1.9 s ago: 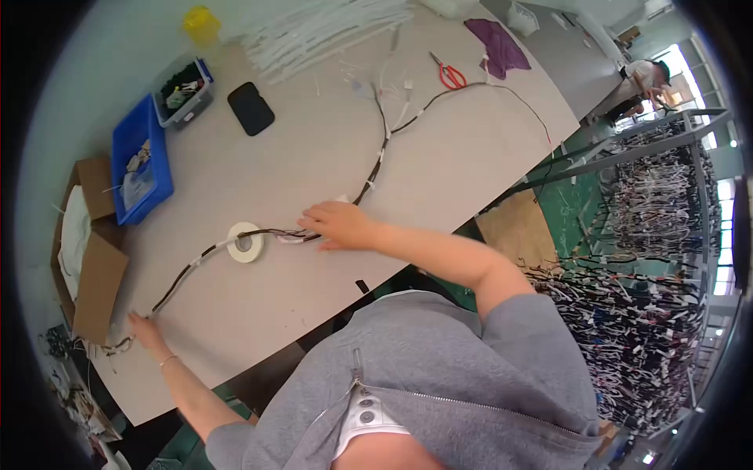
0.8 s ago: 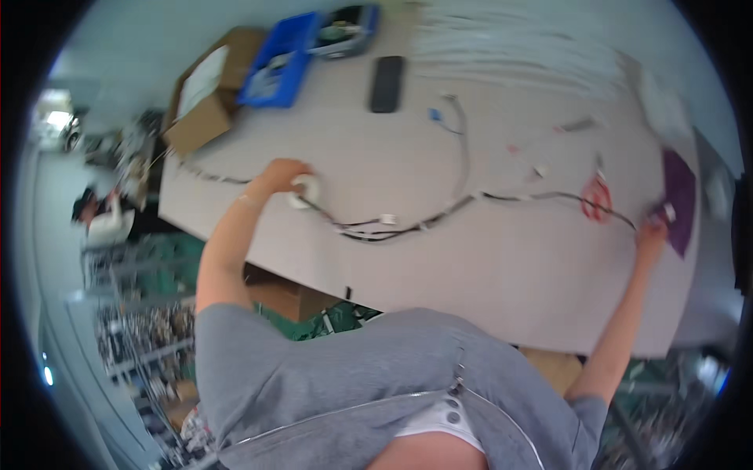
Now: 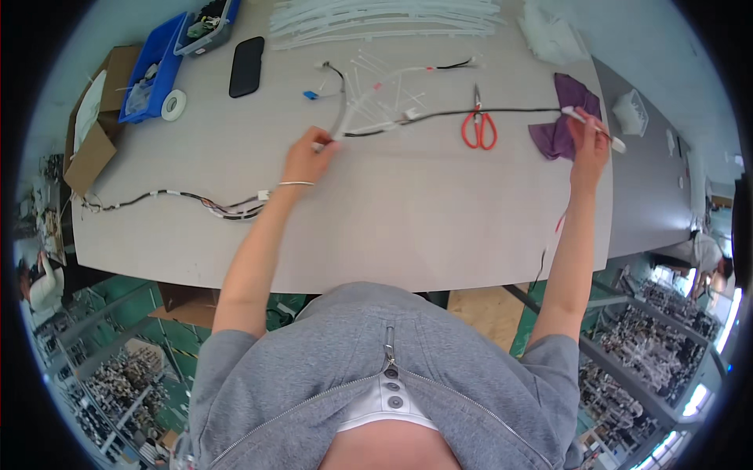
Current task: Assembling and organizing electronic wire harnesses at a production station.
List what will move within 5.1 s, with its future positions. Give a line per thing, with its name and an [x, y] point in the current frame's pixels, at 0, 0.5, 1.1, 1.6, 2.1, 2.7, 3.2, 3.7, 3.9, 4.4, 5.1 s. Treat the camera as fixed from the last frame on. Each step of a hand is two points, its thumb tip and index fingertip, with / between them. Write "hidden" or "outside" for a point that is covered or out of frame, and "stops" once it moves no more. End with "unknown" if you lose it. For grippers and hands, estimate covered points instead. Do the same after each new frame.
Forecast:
black and white branched wire harness: [338, 136] [299, 183] [300, 197] [301, 196] [300, 191] [290, 190] [309, 201] [317, 214] [317, 216] [311, 207] [343, 203]
long translucent plastic strip: hidden hidden [386, 37] [465, 204] [444, 230] [444, 230] [467, 219] [473, 216] [473, 214] [465, 211] [481, 217]
left hand: [338, 148]/[328, 140] [302, 180]/[300, 162] [321, 189]/[314, 170] [340, 201]/[344, 188] [411, 179]/[415, 164] [422, 216]/[419, 211] [477, 223]/[472, 227] [486, 226]/[484, 218] [485, 221]/[482, 218] [485, 218]/[482, 212] [490, 221]/[491, 214]
right hand: [591, 121]/[584, 115] [556, 209]/[562, 196] [430, 41]/[424, 29] [522, 183]/[512, 170] [511, 191]/[517, 177] [483, 246]/[485, 238] [491, 241]/[490, 239] [496, 237]/[497, 236] [497, 235]/[498, 235] [535, 223]/[526, 216] [583, 188]/[573, 183]

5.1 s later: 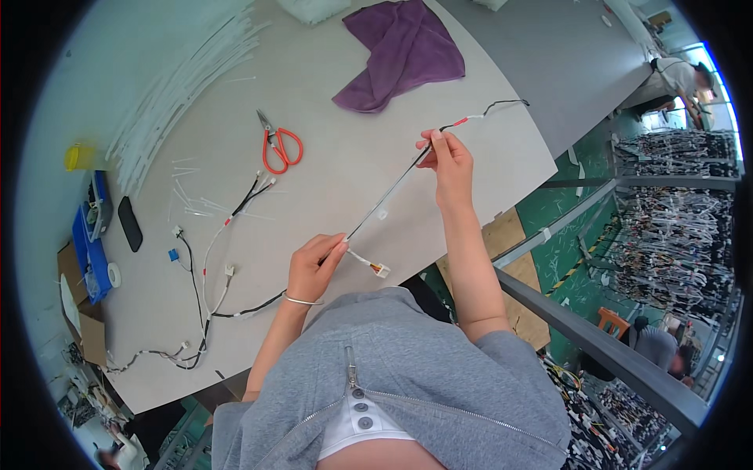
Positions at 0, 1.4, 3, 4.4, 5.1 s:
long translucent plastic strip: [347, 240] [356, 252] [353, 247] [346, 245] [346, 245]
small white zip tie: hidden [266, 213] [356, 237] [352, 229] [353, 231]
left hand: [343, 247]/[344, 237] [357, 247]/[367, 244] [346, 249]/[352, 236] stops
right hand: [436, 131]/[423, 134] [338, 206]/[340, 198] [356, 243]/[358, 226] [345, 216]/[346, 216] [349, 215]/[349, 215]

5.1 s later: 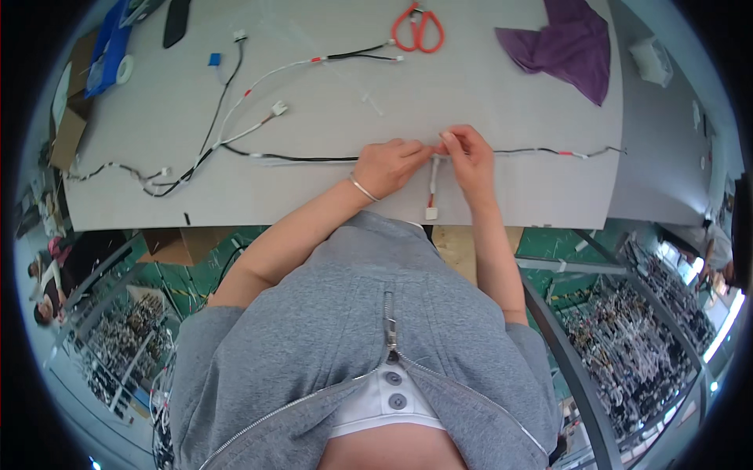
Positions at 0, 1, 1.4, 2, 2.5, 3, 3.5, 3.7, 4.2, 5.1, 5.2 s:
black and white branched wire harness: [219, 145] [225, 147] [227, 149] [229, 147] [229, 148] [226, 157] [221, 161] [219, 158] [234, 151] [234, 144] [233, 144]
long translucent plastic strip: [412, 156] [417, 159] [425, 165] [420, 161] [426, 160] [419, 149] [422, 144] [422, 130] [400, 149] [411, 139] [410, 139]
small white zip tie: [439, 150] [452, 158] [455, 164] [464, 157] [477, 159] [467, 146] [473, 134] [467, 115] [461, 134] stops
small white zip tie: [375, 85] [375, 85] [375, 85] [375, 85] [375, 85] [375, 85] [375, 85] [375, 85] [373, 97] [286, 160] [284, 165]
left hand: [419, 161]/[431, 151] [359, 164]/[362, 175] [357, 171]/[370, 159] [319, 164]/[322, 173] [309, 157]/[310, 168] [291, 158]/[291, 167] [283, 161]/[290, 160] [277, 168]/[285, 170] [276, 166]/[283, 162] [275, 159]/[288, 154] [274, 158]/[287, 153]
right hand: [447, 133]/[444, 133] [396, 164]/[389, 150] [389, 153]/[381, 157] [349, 156]/[352, 149] [337, 156]/[341, 148] [338, 149]/[334, 144] [332, 149]/[325, 149] [335, 147]/[327, 148] [379, 100]/[374, 92] [286, 167]/[298, 168] [282, 174]/[294, 168]

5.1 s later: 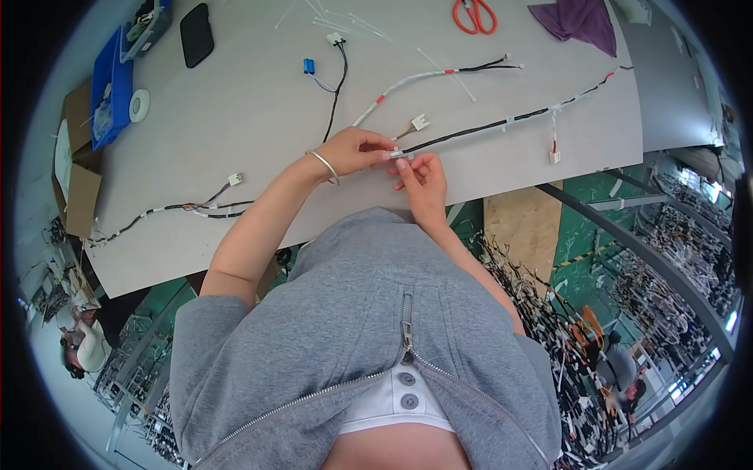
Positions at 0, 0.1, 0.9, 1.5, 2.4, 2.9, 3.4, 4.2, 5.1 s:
long translucent plastic strip: [518, 120] [518, 119] [517, 118] [518, 117] [519, 112] [516, 124] [506, 121] [507, 114] [502, 131]
right hand: [400, 165]/[410, 164] [398, 172]/[406, 165] [420, 179]/[413, 167] [398, 173]/[394, 164] [398, 149]/[403, 135] [398, 149]/[403, 144] [402, 132]/[401, 129] [395, 135]/[396, 134] [478, 22]/[487, 4]

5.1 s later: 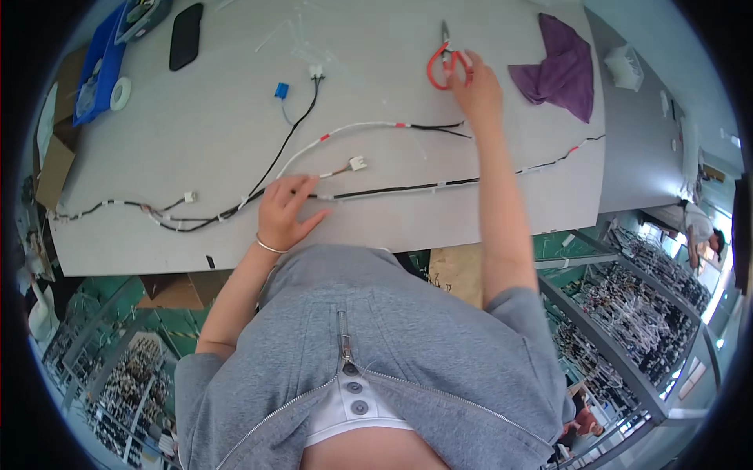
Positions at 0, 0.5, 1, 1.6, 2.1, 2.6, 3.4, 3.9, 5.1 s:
long translucent plastic strip: [447, 186] [452, 181] [445, 178] [444, 182] [451, 170] [455, 176] [451, 178] [450, 177] [439, 180]
red-handled scissors: [448, 61] [447, 129] [432, 180] [429, 187] [428, 175] [429, 176] [439, 186] [437, 189] [502, 72]
left hand: [325, 207]/[323, 191] [356, 204]/[365, 192] [360, 202]/[366, 190] [359, 201]/[366, 190] [363, 190]/[366, 183] [362, 189]/[366, 184] [364, 194]/[368, 189] [364, 196]/[371, 188] [369, 195]/[375, 186]
right hand: [449, 71]/[464, 53] [448, 131]/[431, 112] [446, 189]/[422, 172] [440, 194]/[421, 179] [443, 182]/[420, 174] [442, 181]/[419, 177] [451, 196]/[432, 177] [438, 203]/[424, 177] [489, 73]/[497, 49]

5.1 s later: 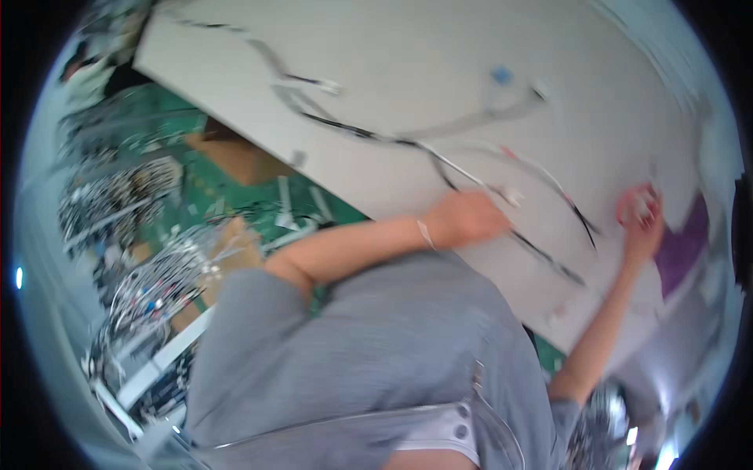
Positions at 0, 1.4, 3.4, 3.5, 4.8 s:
long translucent plastic strip: [553, 263] [107, 391] hidden hidden hidden
red-handled scissors: [637, 206] hidden [619, 108] stops
left hand: [490, 226]/[501, 224] [137, 466]/[134, 468] [153, 322]/[150, 327] [190, 245]/[180, 237] [469, 369]/[486, 381]

